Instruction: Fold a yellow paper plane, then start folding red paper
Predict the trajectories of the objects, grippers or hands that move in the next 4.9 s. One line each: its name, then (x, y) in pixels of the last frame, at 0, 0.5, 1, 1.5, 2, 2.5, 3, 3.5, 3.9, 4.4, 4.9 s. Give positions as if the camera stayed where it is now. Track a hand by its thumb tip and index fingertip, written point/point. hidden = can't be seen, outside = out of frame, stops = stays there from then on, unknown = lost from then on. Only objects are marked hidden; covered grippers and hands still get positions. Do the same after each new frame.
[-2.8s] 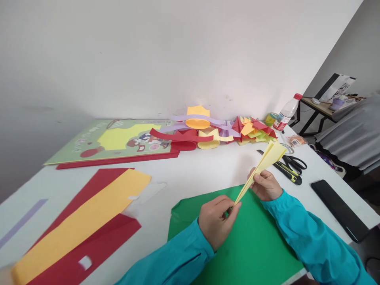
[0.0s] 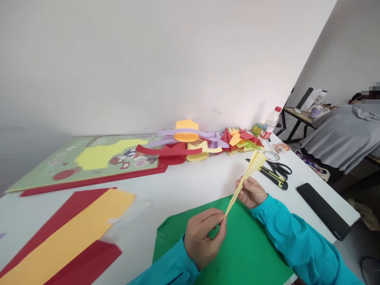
yellow paper plane: (248, 173) (231, 197) (226, 202) (220, 200) (218, 195) (217, 197) (215, 195) (215, 188) (213, 182) (201, 171) (196, 172)
left hand: (225, 219)/(231, 224) (233, 207)/(227, 215) (226, 196)/(216, 205) (211, 183)/(202, 201) (229, 201)/(225, 202) (230, 206)/(226, 205) (227, 202)/(222, 202) (224, 197)/(217, 206) (227, 201)/(220, 205) (215, 189)/(208, 198) (212, 185)/(204, 194)
right hand: (245, 181)/(241, 181) (228, 216)/(225, 214) (224, 225)/(222, 222) (227, 214)/(226, 218) (224, 213)/(230, 215) (223, 208)/(229, 219) (220, 220)/(228, 219) (221, 217)/(228, 218) (220, 218)/(227, 216) (220, 214)/(227, 219) (228, 204)/(223, 220)

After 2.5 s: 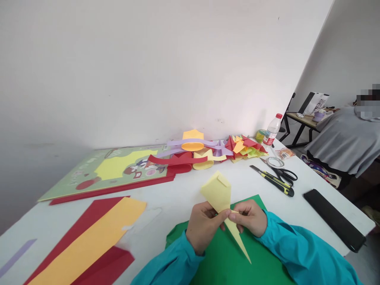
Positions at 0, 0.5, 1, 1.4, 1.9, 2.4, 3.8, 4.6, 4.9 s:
yellow paper plane: (222, 204) (220, 202) (220, 195) (218, 189) (206, 179) (202, 180) (202, 180) (214, 187) (223, 195)
left hand: (235, 213)/(230, 212) (232, 209)/(227, 209) (229, 204)/(223, 213) (231, 208)/(225, 211) (220, 196)/(213, 205) (217, 192)/(210, 201) (215, 191)/(208, 201) (225, 200)/(216, 209) (234, 209)/(225, 214)
right hand: (228, 215)/(234, 226) (225, 226)/(234, 227) (227, 224)/(233, 225) (226, 224)/(232, 224) (226, 221)/(233, 226) (232, 211)/(229, 228) (228, 220)/(237, 231) (233, 209)/(235, 222) (231, 207)/(234, 213)

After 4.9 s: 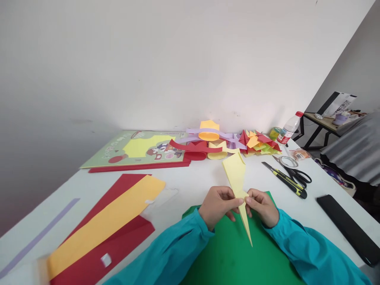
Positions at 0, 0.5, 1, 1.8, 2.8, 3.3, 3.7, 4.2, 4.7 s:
yellow paper plane: (238, 185) (244, 185) (249, 184) (253, 188) (256, 190) (260, 186) (262, 185) (261, 184) (254, 191)
left hand: (249, 200)/(239, 204) (248, 197)/(248, 196) (248, 198)/(251, 194) (248, 203)/(243, 189) (248, 201)/(241, 187) (253, 211)/(244, 202) (253, 208)/(243, 207) (250, 207)/(247, 203) (250, 201)/(244, 199)
right hand: (245, 198)/(247, 205) (248, 196)/(249, 197) (246, 201)/(246, 197) (247, 207)/(242, 198) (247, 206)/(242, 200) (253, 198)/(249, 193) (251, 200)/(249, 195) (249, 210)/(249, 200) (248, 216)/(244, 212)

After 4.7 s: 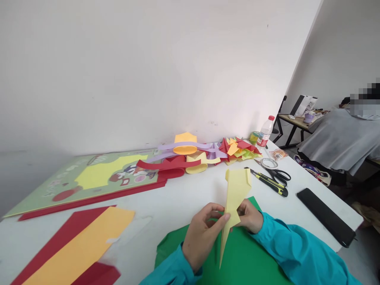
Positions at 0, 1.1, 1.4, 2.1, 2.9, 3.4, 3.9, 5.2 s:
yellow paper plane: (235, 201) (232, 199) (237, 198) (238, 201) (238, 190) (248, 183) (254, 188) (238, 186)
left hand: (230, 213)/(225, 212) (229, 219)/(224, 216) (229, 217)/(232, 217) (229, 215)/(235, 218) (231, 216)/(230, 222) (226, 215)/(223, 227) (221, 215)/(214, 232) (242, 219)/(234, 234)
right hand: (228, 230)/(225, 226) (228, 228)/(222, 220) (227, 228)/(222, 221) (227, 227)/(221, 217) (235, 206)/(228, 196) (240, 190)/(240, 194) (245, 190)/(244, 197) (231, 189)/(233, 194)

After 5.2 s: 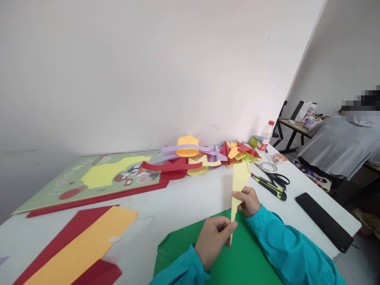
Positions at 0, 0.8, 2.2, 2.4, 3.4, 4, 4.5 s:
yellow paper plane: (238, 188) (240, 192) (222, 219) (221, 218) (225, 216) stops
left hand: (242, 220)/(233, 236) (243, 220)/(231, 242) (213, 195)/(204, 205) (211, 196)/(202, 205) (221, 201)/(213, 217) (220, 200)/(212, 216) (210, 192)/(205, 209)
right hand: (231, 191)/(233, 196) (233, 191)/(232, 197) (219, 226)/(218, 233) (218, 225)/(217, 233) (220, 220)/(219, 227) stops

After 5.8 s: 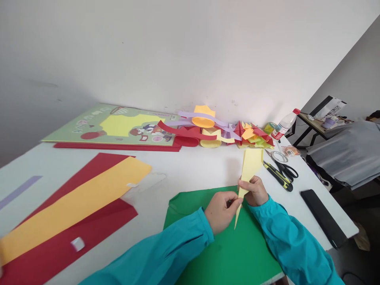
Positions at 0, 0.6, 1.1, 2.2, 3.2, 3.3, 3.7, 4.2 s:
yellow paper plane: (247, 176) (250, 173) (251, 169) (247, 172) (241, 179) (240, 178) (236, 197) (237, 203)
left hand: (244, 197)/(237, 211) (245, 200)/(240, 213) (248, 203)/(240, 215) (248, 203)/(233, 213) (216, 171)/(226, 168) (216, 172)/(225, 171) (227, 198)/(228, 196) (235, 215)/(234, 207)
right hand: (237, 183)/(240, 184) (241, 177)/(241, 177) (241, 175)/(243, 176) (240, 176)/(240, 178) (252, 179)/(252, 167) (257, 174)/(254, 166) (248, 192)/(245, 182) (250, 194)/(246, 190)

